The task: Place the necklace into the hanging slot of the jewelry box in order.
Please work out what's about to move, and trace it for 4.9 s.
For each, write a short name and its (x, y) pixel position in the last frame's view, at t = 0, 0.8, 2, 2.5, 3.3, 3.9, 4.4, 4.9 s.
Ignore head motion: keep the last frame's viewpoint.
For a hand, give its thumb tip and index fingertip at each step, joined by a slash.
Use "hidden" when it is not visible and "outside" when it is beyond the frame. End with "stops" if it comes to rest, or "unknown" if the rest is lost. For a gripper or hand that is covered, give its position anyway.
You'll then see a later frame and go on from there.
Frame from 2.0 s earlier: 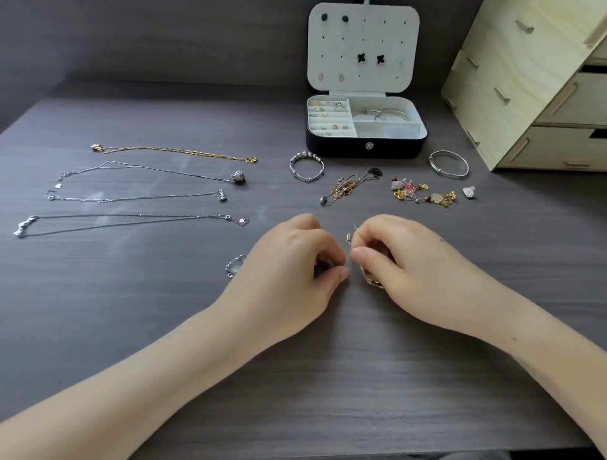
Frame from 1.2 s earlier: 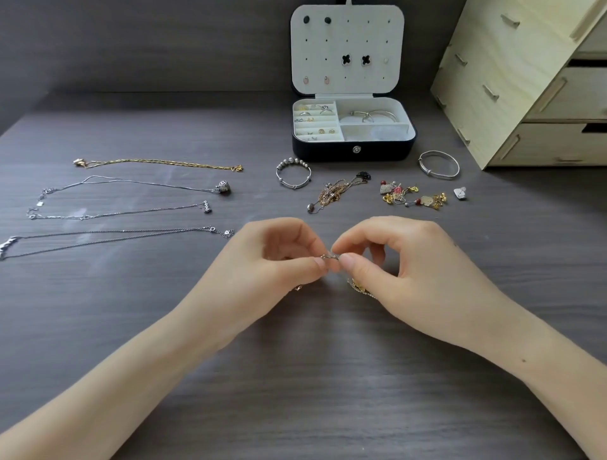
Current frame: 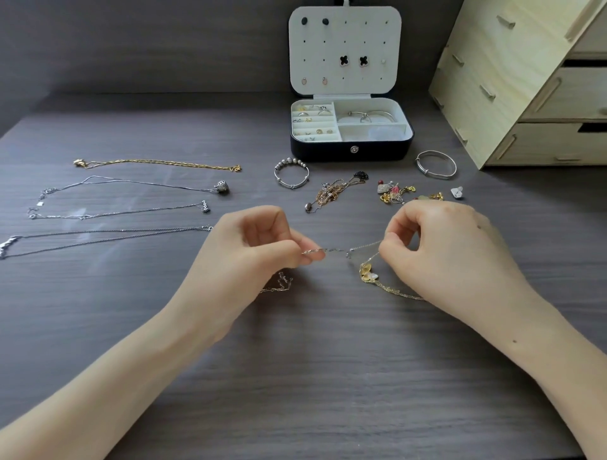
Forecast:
silver twisted-chain necklace with oval pendant: (322, 251) (336, 280) (336, 243) (337, 241) (338, 246) (332, 248) (339, 250) (331, 251)
pale gold necklace with white pendant: (384, 286) (389, 279) (354, 254) (376, 252) (377, 256) (361, 273) stops
left hand: (298, 261)/(289, 265) (321, 254)/(317, 243) (328, 244)/(339, 255) (338, 244)/(349, 253) (331, 251)/(334, 262) (333, 243)/(328, 254) (338, 251)/(339, 255) (341, 250)/(332, 258)
right hand: (387, 230)/(385, 240) (374, 200)/(380, 212) (358, 246)/(361, 249) (341, 238)/(338, 240) (365, 233)/(368, 241) (334, 250)/(334, 261) (342, 244)/(343, 258) (341, 247)/(343, 248)

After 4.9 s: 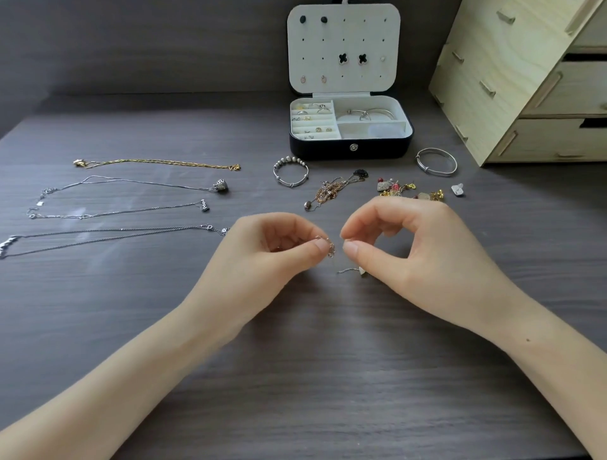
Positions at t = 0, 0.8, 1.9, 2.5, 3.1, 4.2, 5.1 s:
silver twisted-chain necklace with oval pendant: (330, 248) (332, 273) (322, 235) (195, 199) (116, 286) (109, 278) (109, 278)
pale gold necklace with white pendant: (358, 271) (358, 271) (358, 271) (358, 271) (358, 271) (385, 277) (366, 275)
left hand: (340, 247)/(331, 255) (339, 261)/(336, 273) (325, 237)/(325, 252) (161, 229)/(169, 242) (19, 276)/(27, 282) (378, 254)/(366, 243) (352, 198)/(356, 188)
right hand: (339, 244)/(341, 245) (340, 247)/(349, 257) (322, 254)/(323, 227) (290, 145)/(290, 163) (220, 243)/(227, 244) (384, 272)/(390, 272) (349, 238)/(319, 237)

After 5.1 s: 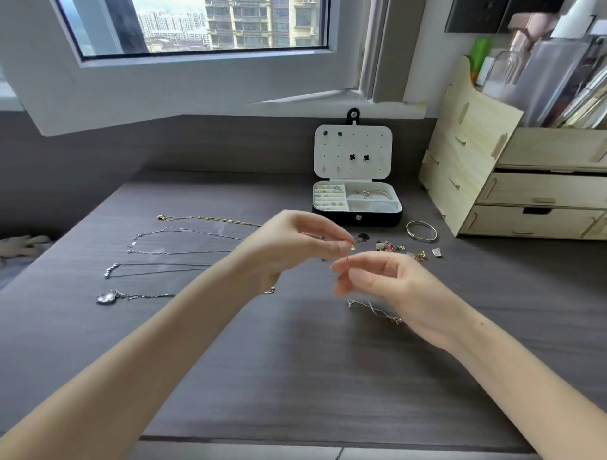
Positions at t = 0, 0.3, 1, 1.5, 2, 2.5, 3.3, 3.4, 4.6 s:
pale gold necklace with white pendant: (360, 299) (303, 276) (170, 314) (147, 326) stops
tangled rose-gold and silver necklaces with black pendant: (360, 238) (360, 238) (360, 238) (360, 238) (348, 244) (341, 245) (357, 286) (356, 293) (346, 292)
left hand: (352, 248)/(355, 242) (223, 217)/(223, 214) (72, 304)/(65, 294) (297, 253)/(309, 251) (336, 236)/(335, 231) (320, 238)/(328, 230) (327, 273)/(336, 273) (341, 273)/(344, 271) (319, 275)/(322, 277)
right hand: (349, 272)/(330, 272) (307, 283)/(302, 302) (239, 313)/(246, 320) (359, 262)/(358, 260) (367, 237)/(364, 231) (364, 231)/(366, 229) (369, 334)/(373, 329) (364, 290)/(370, 293) (371, 274)/(372, 277)

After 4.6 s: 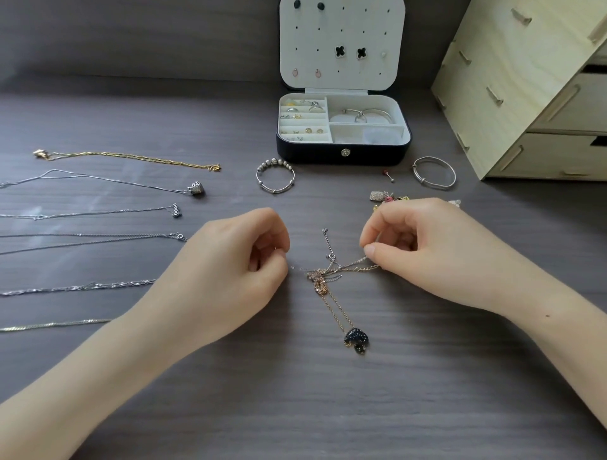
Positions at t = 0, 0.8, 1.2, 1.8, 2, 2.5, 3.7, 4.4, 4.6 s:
tangled rose-gold and silver necklaces with black pendant: (322, 282) (318, 281) (316, 284) (313, 283) (315, 281) (320, 280) (315, 294) (308, 290) (307, 284)
left hand: (281, 254)/(286, 256) (259, 266)/(312, 280) (252, 251)/(295, 260) (283, 267)/(300, 272) (294, 266)/(298, 269) (307, 312)/(327, 289) (295, 317)/(298, 314) (301, 304)/(300, 282) (296, 306)/(295, 273)
right hand: (362, 246)/(363, 253) (322, 242)/(327, 244) (344, 255)/(348, 261) (296, 370)/(290, 374) (331, 314)/(318, 307) (344, 223)/(350, 226) (292, 212)/(296, 220) (309, 269)/(313, 261) (323, 260)/(335, 259)

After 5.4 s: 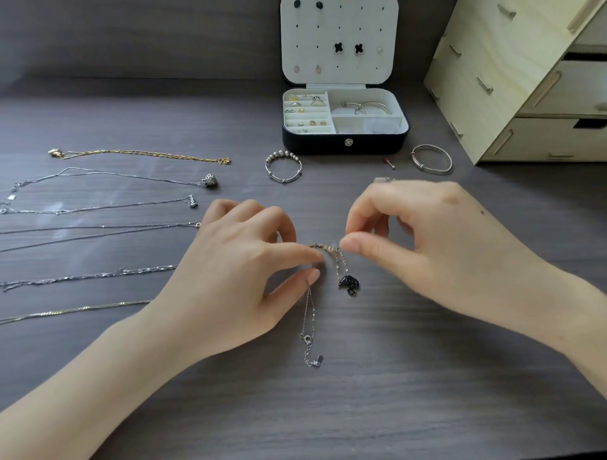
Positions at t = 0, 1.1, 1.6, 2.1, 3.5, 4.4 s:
tangled rose-gold and silver necklaces with black pendant: (330, 250) (348, 263) (356, 261) (363, 275) (367, 265) (369, 260)
left hand: (316, 265)/(319, 262) (312, 268)/(309, 263) (310, 263)/(312, 258) (331, 275)/(344, 275) (366, 257)/(363, 260) (363, 262)/(370, 258)
right hand: (340, 236)/(348, 236) (420, 266)/(412, 264) (409, 269)/(407, 260) (397, 321)/(401, 323) (386, 263)/(367, 257) (378, 265)/(379, 266)

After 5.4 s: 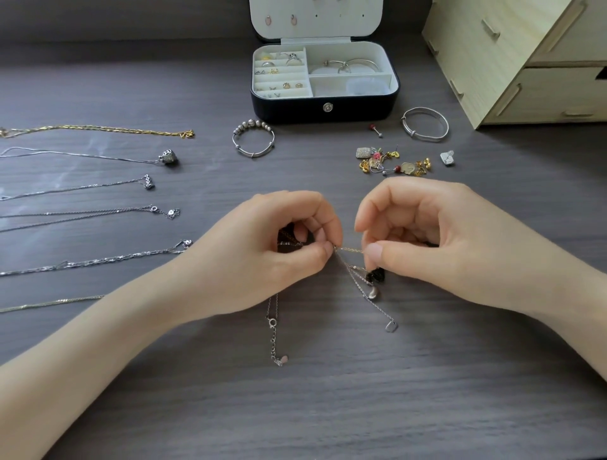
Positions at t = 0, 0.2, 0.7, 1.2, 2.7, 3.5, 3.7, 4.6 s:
tangled rose-gold and silver necklaces with black pendant: (341, 251) (354, 271) (362, 287) (362, 295) (344, 275) (327, 282) (322, 287) (314, 273)
left hand: (334, 249)/(343, 251) (342, 264)/(350, 266) (341, 277)/(348, 284) (343, 281)/(350, 288) (347, 285)/(345, 261) (311, 288)/(314, 283) (306, 296)/(307, 283) (307, 293)/(308, 278)
right hand: (357, 253)/(358, 233) (375, 263)/(363, 243) (380, 285)/(368, 278) (375, 304)/(370, 307) (352, 274)/(353, 279) (353, 289)/(355, 292) (352, 280)/(361, 293) (349, 232)/(360, 228)

